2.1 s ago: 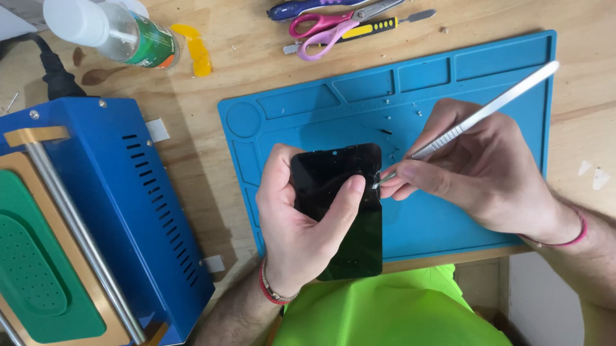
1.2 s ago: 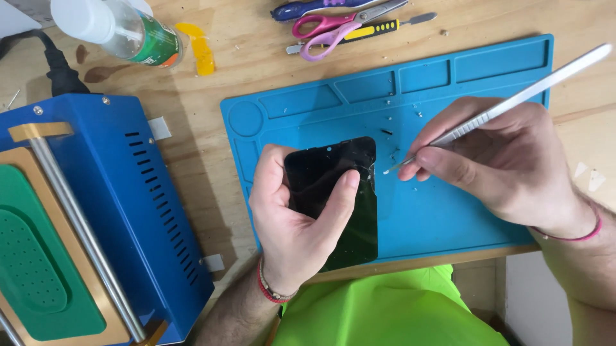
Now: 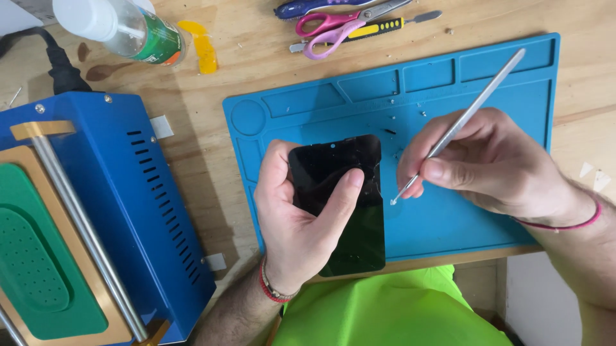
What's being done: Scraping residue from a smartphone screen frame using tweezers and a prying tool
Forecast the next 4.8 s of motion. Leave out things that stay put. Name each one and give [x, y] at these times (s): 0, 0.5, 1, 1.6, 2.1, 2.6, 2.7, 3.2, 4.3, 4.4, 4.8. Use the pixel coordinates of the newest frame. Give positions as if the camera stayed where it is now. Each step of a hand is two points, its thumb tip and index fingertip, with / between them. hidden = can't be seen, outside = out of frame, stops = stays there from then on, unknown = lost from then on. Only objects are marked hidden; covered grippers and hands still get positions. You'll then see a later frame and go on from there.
cracked black smartphone screen: [342, 207] [334, 202] [330, 201] [332, 201] [330, 200] [331, 200] [330, 201] [331, 200] [329, 198] stops
silver metal scalpel: [459, 125] [444, 136] [403, 159] [435, 145] [428, 136] [430, 131] [425, 133] [424, 136] [444, 128] [435, 129] [410, 144]
left hand: [356, 173]/[319, 172] [344, 171]/[305, 173] [340, 170]/[301, 171] [342, 167]/[301, 170] [340, 168]/[303, 169] [342, 168]/[301, 170] [341, 167]/[302, 169] [342, 168]/[304, 167] [340, 159]/[310, 154] [339, 160]/[309, 155] [334, 157]/[304, 147]
right hand: [423, 169]/[410, 181] [405, 121]/[397, 109] [386, 164]/[374, 145] [400, 139]/[394, 122] [401, 132]/[401, 120] [407, 134]/[400, 110] [406, 134]/[395, 113] [404, 135]/[389, 117] [424, 121]/[402, 113] [415, 130]/[405, 103] [398, 151]/[386, 128]

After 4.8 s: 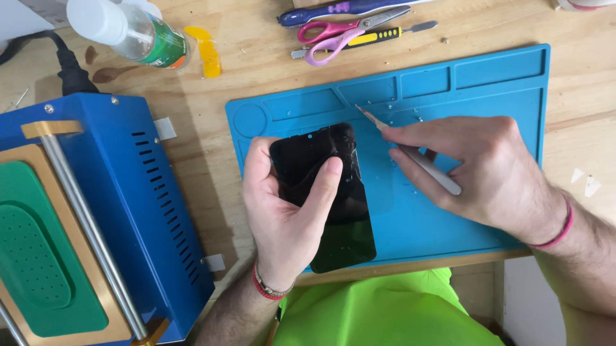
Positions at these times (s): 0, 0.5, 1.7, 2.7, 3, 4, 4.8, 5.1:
cracked black smartphone screen: [325, 197] [327, 194] [325, 192] [331, 197] [339, 202] [350, 213] [336, 204] [341, 205]
silver metal scalpel: [407, 149] [418, 153] [420, 159] [463, 113] [470, 90] [509, 166] [410, 212] [411, 212]
left hand: [334, 159]/[305, 150] [333, 155]/[303, 159] [336, 156]/[304, 151] [341, 158]/[308, 162] [347, 162]/[316, 165] [353, 175]/[317, 187] [338, 165]/[328, 139] [343, 165]/[319, 125]
right hand: [395, 156]/[384, 133] [402, 162]/[392, 141] [399, 173]/[393, 155] [429, 135]/[442, 106] [470, 85]/[451, 93] [420, 170]/[431, 157] [405, 211]/[391, 192] [417, 211]/[390, 192]

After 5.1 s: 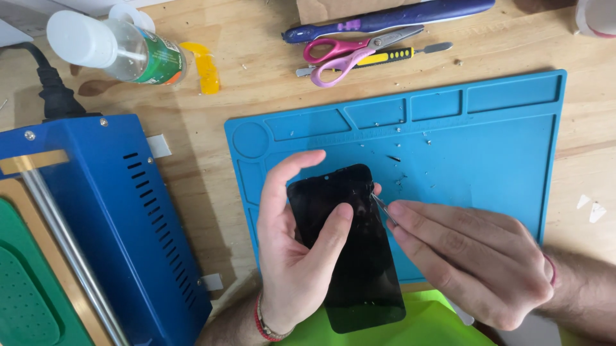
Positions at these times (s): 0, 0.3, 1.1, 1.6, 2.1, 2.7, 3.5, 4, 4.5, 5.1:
cracked black smartphone screen: [348, 248] [351, 247] [357, 250] [359, 250] [361, 251] [363, 251] [366, 256] [360, 260] [362, 266] [360, 266]
silver metal scalpel: [423, 258] [422, 256] [424, 255] [424, 254] [424, 254] [425, 254] [457, 229] [509, 215] [482, 200] [497, 135]
left hand: [352, 205]/[326, 159] [353, 208]/[336, 175] [358, 207]/[341, 174] [360, 209]/[344, 174] [362, 210]/[346, 176] [363, 209]/[347, 174] [366, 212]/[352, 179] [370, 224]/[357, 188] [383, 231]/[372, 198] [375, 227]/[361, 195]
right hand: [430, 260]/[399, 231] [428, 258]/[401, 232] [426, 249]/[404, 231] [430, 251]/[402, 229] [424, 248]/[404, 227] [421, 240]/[406, 225] [429, 196]/[432, 197] [445, 194]/[411, 177] [410, 204]/[402, 209] [423, 127]/[442, 127]

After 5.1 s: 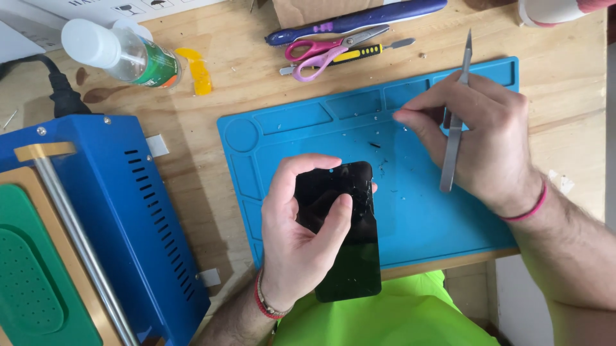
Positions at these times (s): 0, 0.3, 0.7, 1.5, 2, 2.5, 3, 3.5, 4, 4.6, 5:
cracked black smartphone screen: [341, 232] [340, 233] [340, 232] [343, 230] [344, 229] [343, 229] [340, 225] [345, 221] [343, 221] [332, 216] [318, 224]
silver metal scalpel: [457, 113] [454, 115] [452, 120] [447, 162] [441, 177] [433, 174] [459, 150] [446, 175] [486, 153] [462, 186] [409, 228]
left hand: [352, 195]/[339, 168] [353, 196]/[340, 169] [354, 196]/[341, 169] [358, 192]/[344, 165] [355, 193]/[345, 167] [356, 194]/[346, 167] [351, 191]/[336, 165] [356, 193]/[343, 167] [350, 191]/[333, 165] [335, 180]/[313, 145] [322, 179]/[311, 147]
right hand: [394, 113]/[410, 111] [398, 107]/[406, 103] [396, 113]/[400, 105] [393, 160]/[380, 161] [379, 186]/[376, 182] [381, 177]/[385, 181] [414, 132]/[429, 164] [381, 183]/[385, 178] [472, 128]/[408, 123] [409, 193]/[409, 173] [392, 217]/[377, 204]

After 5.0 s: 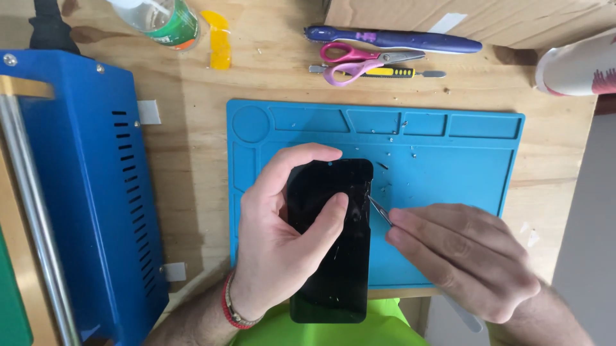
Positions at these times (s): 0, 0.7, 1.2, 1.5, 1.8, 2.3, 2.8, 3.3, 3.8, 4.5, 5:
cracked black smartphone screen: [330, 241] [334, 244] [334, 246] [335, 247] [337, 246] [341, 245] [343, 243] [343, 244] [343, 241] [361, 233] [366, 233]
silver metal scalpel: [424, 261] [420, 262] [422, 263] [421, 262] [420, 259] [415, 255] [418, 254] [419, 252] [525, 226] [479, 183] [484, 187]
left hand: [341, 194]/[338, 157] [345, 196]/[342, 162] [345, 198]/[344, 163] [347, 197]/[346, 164] [347, 197]/[345, 161] [350, 195]/[345, 161] [351, 196]/[345, 159] [353, 199]/[346, 160] [352, 201]/[344, 168] [366, 209]/[351, 175] [365, 209]/[348, 174]
right hand: [406, 246]/[393, 230] [408, 244]/[393, 231] [409, 247]/[393, 233] [406, 243]/[394, 231] [407, 237]/[393, 227] [401, 226]/[392, 225] [404, 226]/[395, 223] [410, 228]/[397, 221] [476, 192]/[478, 184] [443, 194]/[425, 181] [436, 197]/[424, 180]

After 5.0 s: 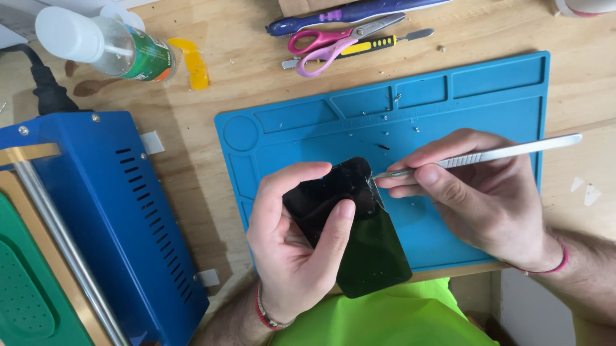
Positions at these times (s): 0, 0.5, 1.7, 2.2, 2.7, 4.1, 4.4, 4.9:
cracked black smartphone screen: [348, 228] [358, 230] [344, 240] [339, 256] [336, 244] [339, 238] [340, 238] [340, 245]
silver metal scalpel: [477, 158] [475, 158] [457, 151] [453, 149] [451, 144] [467, 146] [465, 149] [464, 150]
left hand: [344, 204]/[322, 170] [351, 205]/[328, 169] [352, 209]/[335, 180] [362, 224]/[351, 194] [354, 214]/[339, 185] [345, 206]/[326, 177] [347, 207]/[328, 177] [353, 214]/[338, 184]
right hand: [426, 178]/[410, 161] [431, 174]/[418, 164] [416, 181]/[399, 177] [415, 192]/[400, 195] [410, 180]/[397, 182] [417, 178]/[396, 168] [413, 181]/[393, 171] [412, 186]/[396, 183]

